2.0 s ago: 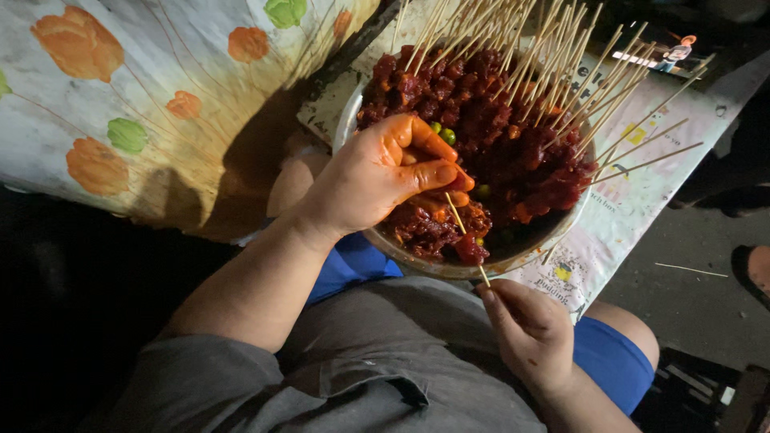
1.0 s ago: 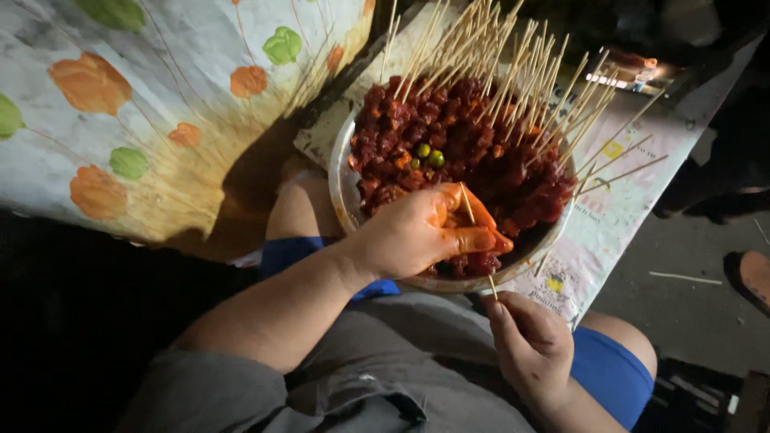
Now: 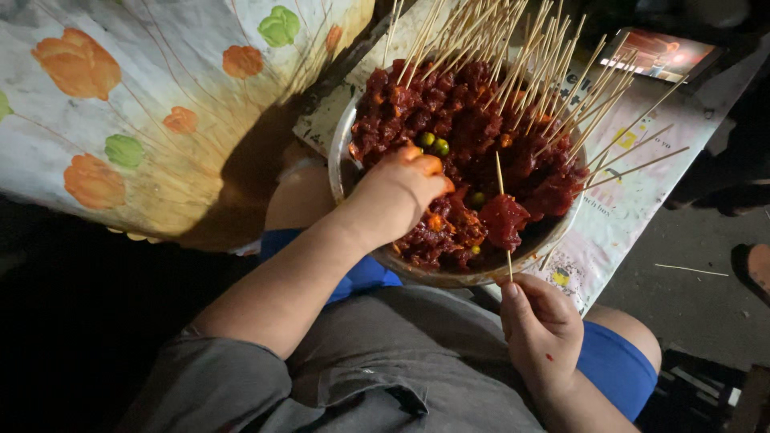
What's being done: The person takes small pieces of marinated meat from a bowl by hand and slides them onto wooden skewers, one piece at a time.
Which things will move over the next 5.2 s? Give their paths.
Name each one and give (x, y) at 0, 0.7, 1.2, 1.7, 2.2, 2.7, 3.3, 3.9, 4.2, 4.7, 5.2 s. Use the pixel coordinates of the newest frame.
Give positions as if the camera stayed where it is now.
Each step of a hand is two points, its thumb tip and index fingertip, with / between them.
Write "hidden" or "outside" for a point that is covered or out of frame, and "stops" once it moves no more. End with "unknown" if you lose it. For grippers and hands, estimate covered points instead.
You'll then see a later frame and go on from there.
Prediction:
wooden skewer with meat: (504, 219) (506, 220) (487, 223) (470, 231) (475, 233) (479, 234) (479, 233) (480, 235) (486, 220) stops
red marinated meat piece: (504, 215) (506, 216) (487, 220) (469, 229) (474, 229) (478, 234) stops
red marinated meat piece: hidden (436, 161) (453, 162) (441, 165) (453, 174) (466, 191) (468, 187) (480, 210) (481, 184) (472, 179) (472, 172)
left hand: (419, 193)/(440, 190) (432, 161)/(445, 149) (439, 151)/(456, 149) (430, 139)/(448, 137) (446, 160)/(456, 156) (455, 177)/(466, 173) (455, 172)/(479, 176) (471, 201)/(492, 204) (481, 220)/(500, 204) (488, 218)/(501, 222) (475, 206)/(492, 192)
right hand: (511, 289)/(503, 281) (514, 291)/(507, 282) (501, 293)/(494, 286) (489, 300)/(487, 287) (490, 296)/(491, 288) (495, 298)/(492, 290) (493, 297)/(491, 287) (494, 299)/(492, 294) (497, 288)/(492, 279) (492, 294)/(490, 288) (495, 294)/(492, 287)

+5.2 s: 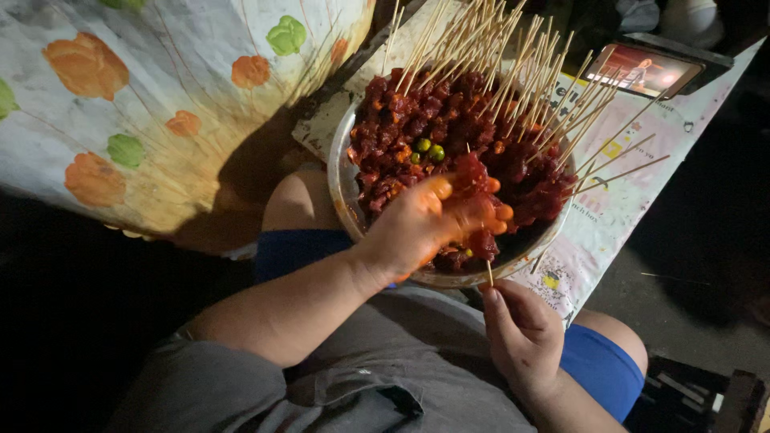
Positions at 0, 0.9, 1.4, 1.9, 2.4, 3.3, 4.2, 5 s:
wooden skewer with meat: (480, 219) (470, 230) (474, 219) (494, 216) (506, 215) stops
red marinated meat piece: (477, 240) (473, 243) (478, 243) (495, 228) (506, 226) stops
red marinated meat piece: (472, 176) (469, 190) (477, 209) (491, 201) (505, 198) (503, 200) (508, 197) (509, 197)
left hand: (475, 209)/(491, 196) (460, 178)/(481, 190) (478, 218)/(489, 215) (442, 173)/(441, 157) (431, 167)/(426, 156) (417, 183)/(409, 173) (408, 174)/(404, 171) (439, 193)/(435, 180)
right hand: (490, 296)/(487, 289) (480, 304)/(480, 298) (487, 297)/(484, 291) (499, 294)/(492, 286) (509, 292)/(502, 283) (506, 295)/(498, 285) (511, 291)/(504, 284) (512, 292)/(505, 283)

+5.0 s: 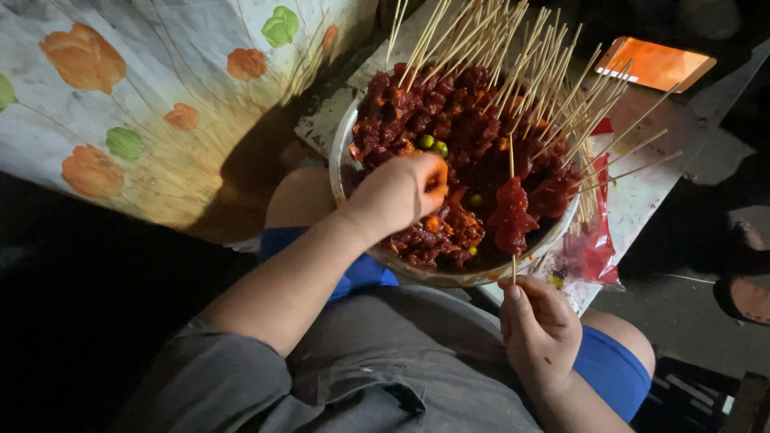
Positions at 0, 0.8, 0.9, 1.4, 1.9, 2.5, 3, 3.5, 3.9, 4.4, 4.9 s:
wooden skewer with meat: (513, 213) (463, 224) (464, 224) (469, 223) (466, 226) (452, 235) (471, 229) (473, 229) (470, 227) (470, 225) (478, 216)
red marinated meat piece: (514, 224) (471, 238) (472, 238) (476, 236) (474, 238) (462, 247) (479, 241) (480, 241) (478, 241) (477, 243) (485, 235)
red marinated meat piece: (513, 196) (460, 213) (461, 213) (466, 211) (464, 216) (451, 225) (467, 217) (471, 221) (470, 221) (470, 222) (475, 215)
red marinated meat piece: (434, 183) (436, 154) (437, 154) (440, 144) (437, 144) (426, 158) (441, 168) (452, 179) (450, 180) (460, 187) (472, 170)
left hand: (442, 193)/(438, 180) (425, 134)/(436, 127) (425, 134)/(438, 128) (430, 145)/(440, 125) (430, 143)/(445, 130) (433, 170)/(439, 158) (429, 151)/(444, 152) (443, 166)/(457, 167) (429, 161)/(456, 163) (441, 177)/(470, 182) (461, 199)/(470, 175)
right hand: (515, 292)/(509, 283) (488, 301)/(486, 288) (489, 301)/(486, 289) (493, 302)/(491, 289) (490, 302)/(490, 291) (485, 306)/(483, 298) (496, 299)/(493, 291) (496, 299)/(488, 290) (496, 298)/(488, 291) (490, 299)/(485, 293) (497, 298)/(490, 292)

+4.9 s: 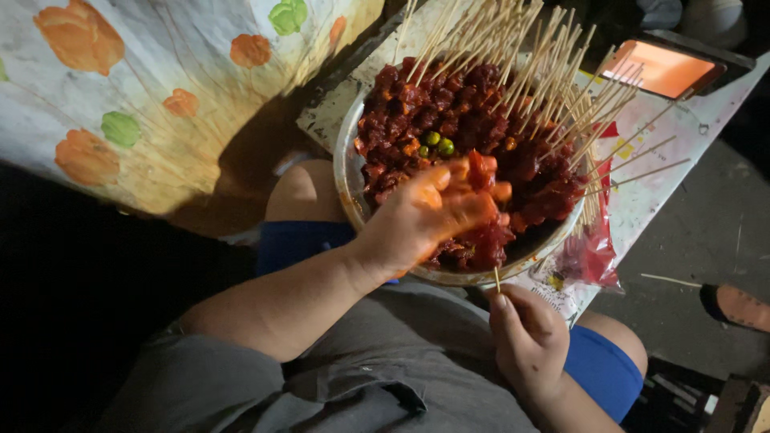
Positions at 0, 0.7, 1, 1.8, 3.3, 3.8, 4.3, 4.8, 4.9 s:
wooden skewer with meat: (487, 219) (489, 217) (497, 216) (407, 67) (398, 61) stops
red marinated meat piece: (482, 218) (489, 209) (495, 202) hidden hidden hidden hidden hidden hidden
left hand: (476, 203)/(485, 178) (510, 253)/(513, 221) (475, 210)/(493, 162) (406, 119)/(381, 81) (452, 168)/(454, 157) (453, 171)/(455, 159) (455, 174)/(455, 164) (452, 174)/(454, 163) (449, 172)/(451, 160)
right hand: (500, 302)/(493, 295) (499, 298)/(494, 291) (509, 295)/(499, 290) (539, 322)/(505, 302) (585, 136)/(585, 140) (573, 129)/(578, 135) (580, 112)/(583, 123) (740, 111)/(759, 97) outside

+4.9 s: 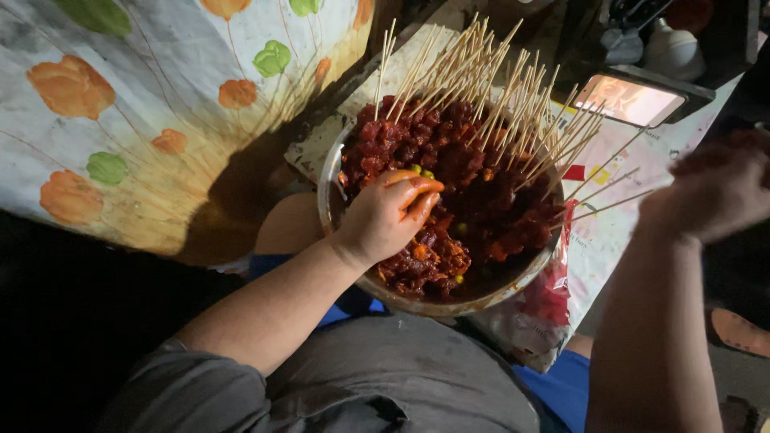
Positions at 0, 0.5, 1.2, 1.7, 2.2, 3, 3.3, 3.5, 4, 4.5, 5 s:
wooden skewer: hidden (650, 265) (494, 256) (506, 258) (501, 260) (525, 257) (521, 260) (509, 259) (467, 261) stops
red marinated meat piece: hidden hidden hidden hidden hidden (425, 200) (414, 158) (426, 171) (433, 179) (444, 189) (446, 184)
left hand: (434, 197)/(436, 186) (419, 168)/(411, 138) (457, 229)/(443, 219) (456, 225)/(442, 211) (457, 230)/(452, 220) (428, 185)/(446, 175) (412, 169)/(419, 144) (440, 181)/(441, 176) (440, 171)/(449, 170) (448, 182)/(459, 175) (438, 174)/(449, 169)
right hand: (755, 148)/(754, 132) (614, 329)/(594, 294) (510, 319)/(496, 303) (515, 319)/(503, 303) (511, 322)/(501, 307) (527, 324)/(516, 306) (523, 325)/(511, 307) (507, 322)/(505, 307) (486, 323)/(478, 317) stops

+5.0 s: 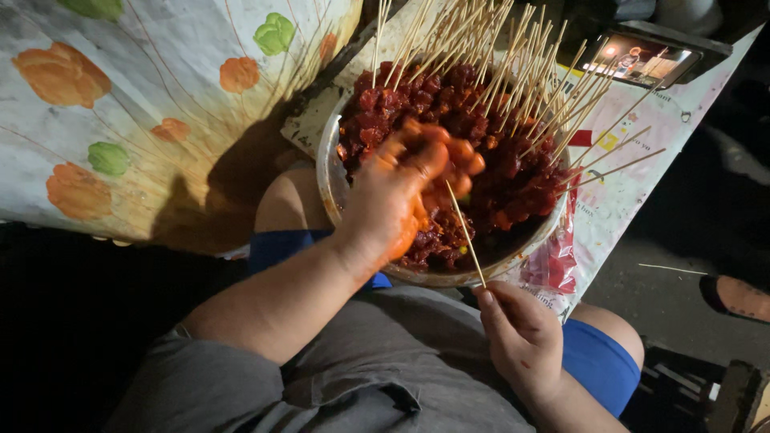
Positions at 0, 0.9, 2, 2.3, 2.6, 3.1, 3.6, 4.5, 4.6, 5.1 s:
red marinated meat piece: (440, 154) (443, 164) (442, 181) (453, 195) (452, 198) (449, 205) (455, 202) (463, 187) (456, 194) (451, 197)
left hand: (432, 144)/(443, 138) (445, 158)/(455, 148) (463, 198)/(473, 195) (443, 171)/(471, 174) (436, 153)/(464, 154) (439, 164)/(466, 165) (443, 164)/(478, 175) (430, 147)/(468, 170) (427, 145)/(465, 171) (438, 156)/(465, 171)

